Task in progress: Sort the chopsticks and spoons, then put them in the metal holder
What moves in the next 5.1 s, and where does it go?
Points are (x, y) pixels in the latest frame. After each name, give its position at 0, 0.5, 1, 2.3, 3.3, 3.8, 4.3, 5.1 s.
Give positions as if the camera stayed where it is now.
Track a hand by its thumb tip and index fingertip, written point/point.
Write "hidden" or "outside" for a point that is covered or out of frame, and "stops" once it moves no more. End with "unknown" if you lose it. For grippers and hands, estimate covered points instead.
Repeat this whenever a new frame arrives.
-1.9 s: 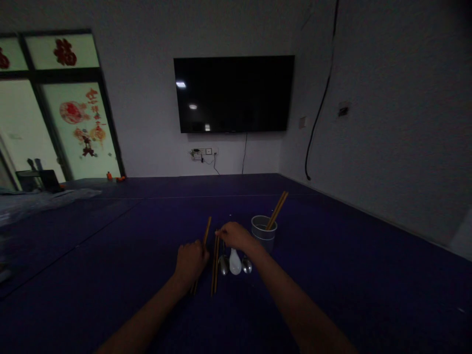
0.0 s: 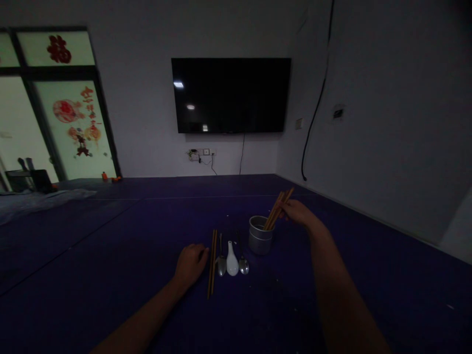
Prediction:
left hand: (206, 249)/(205, 260) (207, 249)/(205, 260) (207, 249)/(205, 261) (208, 250)/(206, 262) (208, 250)/(206, 262) (208, 251)/(206, 261) (212, 259)/(208, 264) (213, 256)/(214, 254)
right hand: (277, 203)/(275, 211) (271, 210)/(272, 209) (272, 208)/(275, 217) (267, 207)/(271, 216) (262, 208)/(258, 211) (262, 208)/(262, 210) (300, 180)/(298, 180) (222, 210)/(223, 220)

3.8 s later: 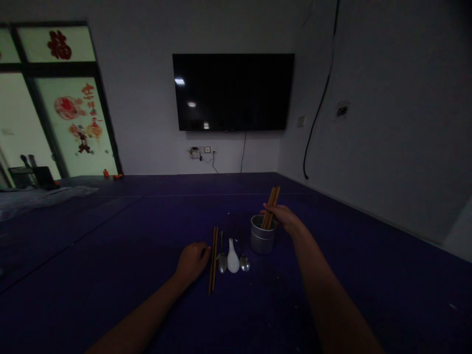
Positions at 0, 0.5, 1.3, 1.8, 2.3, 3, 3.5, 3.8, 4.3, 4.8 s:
pair of wooden chopsticks: (213, 260) (213, 260) (213, 259) (211, 257) (205, 261) (203, 261) (204, 251) (210, 242) (255, 194) (286, 199)
left hand: (209, 248)/(207, 258) (213, 256)/(209, 261) (214, 253)/(215, 251) (211, 254)/(216, 250) (208, 252)/(205, 250) (206, 252)/(202, 255) (206, 242)/(205, 247) (212, 242)/(212, 246) (211, 245)/(211, 251) (212, 246)/(211, 255)
right hand: (263, 206)/(264, 208) (303, 178)/(300, 178) (224, 207)/(224, 218) (223, 213)/(225, 223) (223, 212)/(225, 222) (222, 211)/(224, 222) (218, 216)/(224, 229) (206, 228)/(216, 241) (259, 178)/(253, 189) (285, 189)/(282, 197)

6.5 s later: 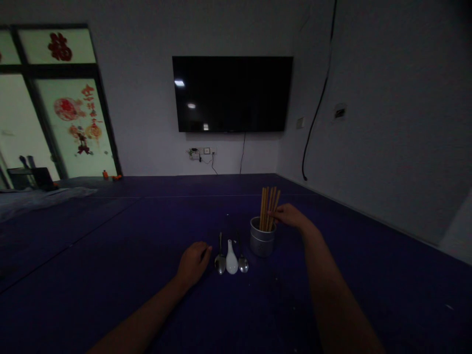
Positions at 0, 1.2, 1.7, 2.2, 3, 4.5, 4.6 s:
metal spoon: (221, 258) (221, 258) (221, 258) (221, 258) (221, 253) (249, 201) (261, 196)
left hand: (212, 248)/(210, 257) (212, 250)/(211, 258) (212, 249)/(211, 258) (219, 259)/(221, 256) (225, 274)/(227, 256) (218, 258)/(219, 261) (219, 260)/(219, 263)
right hand: (265, 214)/(276, 222) (273, 203)/(278, 217) (262, 215)/(277, 226) (264, 212)/(277, 222) (219, 233)/(221, 234) (248, 189)/(247, 194) (261, 185)/(258, 187)

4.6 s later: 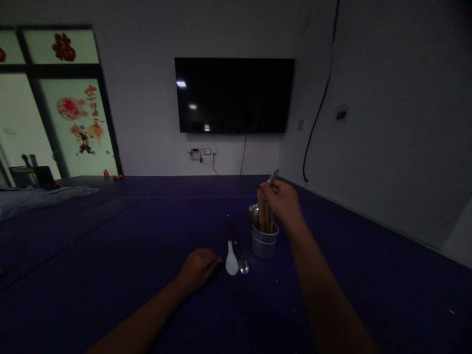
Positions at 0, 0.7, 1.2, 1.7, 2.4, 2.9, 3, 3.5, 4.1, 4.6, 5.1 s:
metal spoon: (262, 198) (266, 210) (262, 221) hidden hidden hidden hidden hidden hidden hidden hidden
white ceramic spoon: (232, 260) (232, 260) (232, 260) (232, 260) (232, 260) (232, 262) (231, 262) (229, 262) (256, 210) (274, 221) (272, 225)
left hand: (219, 261)/(219, 264) (222, 265)/(214, 272) stops
right hand: (262, 186)/(259, 188) (264, 205)/(264, 212) (256, 217)/(259, 222) (252, 214)/(256, 220) (227, 220)/(225, 220) (227, 254)/(226, 247) (228, 255)/(226, 247) (224, 255)/(221, 248) (256, 202)/(258, 185) (274, 215)/(278, 204) (270, 227)/(270, 227)

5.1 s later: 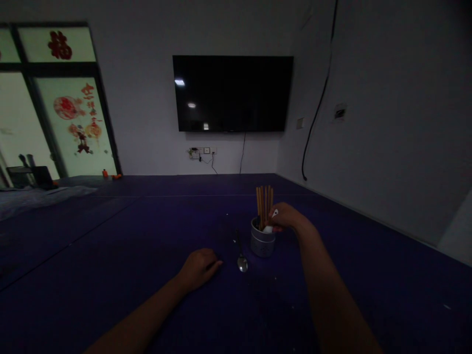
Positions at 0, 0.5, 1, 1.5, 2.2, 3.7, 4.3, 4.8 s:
metal spoon: (241, 259) (241, 259) (241, 259) (241, 259) (237, 264) (269, 208) (265, 212) (262, 219)
right hand: (268, 226)/(269, 225) (272, 227)/(273, 224) (277, 204)/(275, 200) (227, 241)/(222, 239) (234, 243)/(228, 237) (268, 209)/(264, 202) (266, 217)/(263, 219) (260, 225)/(262, 223)

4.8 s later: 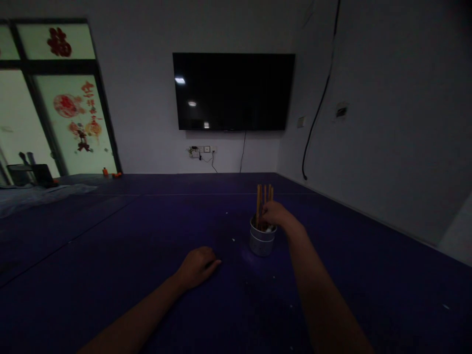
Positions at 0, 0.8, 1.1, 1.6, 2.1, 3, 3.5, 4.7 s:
white ceramic spoon: (270, 228) (270, 228) (270, 228) (270, 228) (275, 220) hidden hidden (303, 221)
metal spoon: (260, 218) (255, 216) (255, 214) (256, 211) (256, 208) (286, 205) stops
round metal utensil holder: (262, 237) (262, 237) (262, 237) (261, 237) (265, 231) (291, 227) stops
left hand: (221, 263)/(214, 268) (221, 263)/(214, 269) (221, 263)/(214, 269) (220, 263)/(214, 269) (221, 263)/(214, 269) (221, 263)/(215, 269) (211, 252)/(213, 259) (232, 270)/(241, 264)
right hand: (259, 224)/(261, 222) (258, 221)/(255, 222) (263, 213)/(258, 214) (269, 225)/(274, 233) (274, 222)/(275, 227) (298, 221)/(297, 223) (298, 218)/(300, 226) (207, 312)/(191, 283)

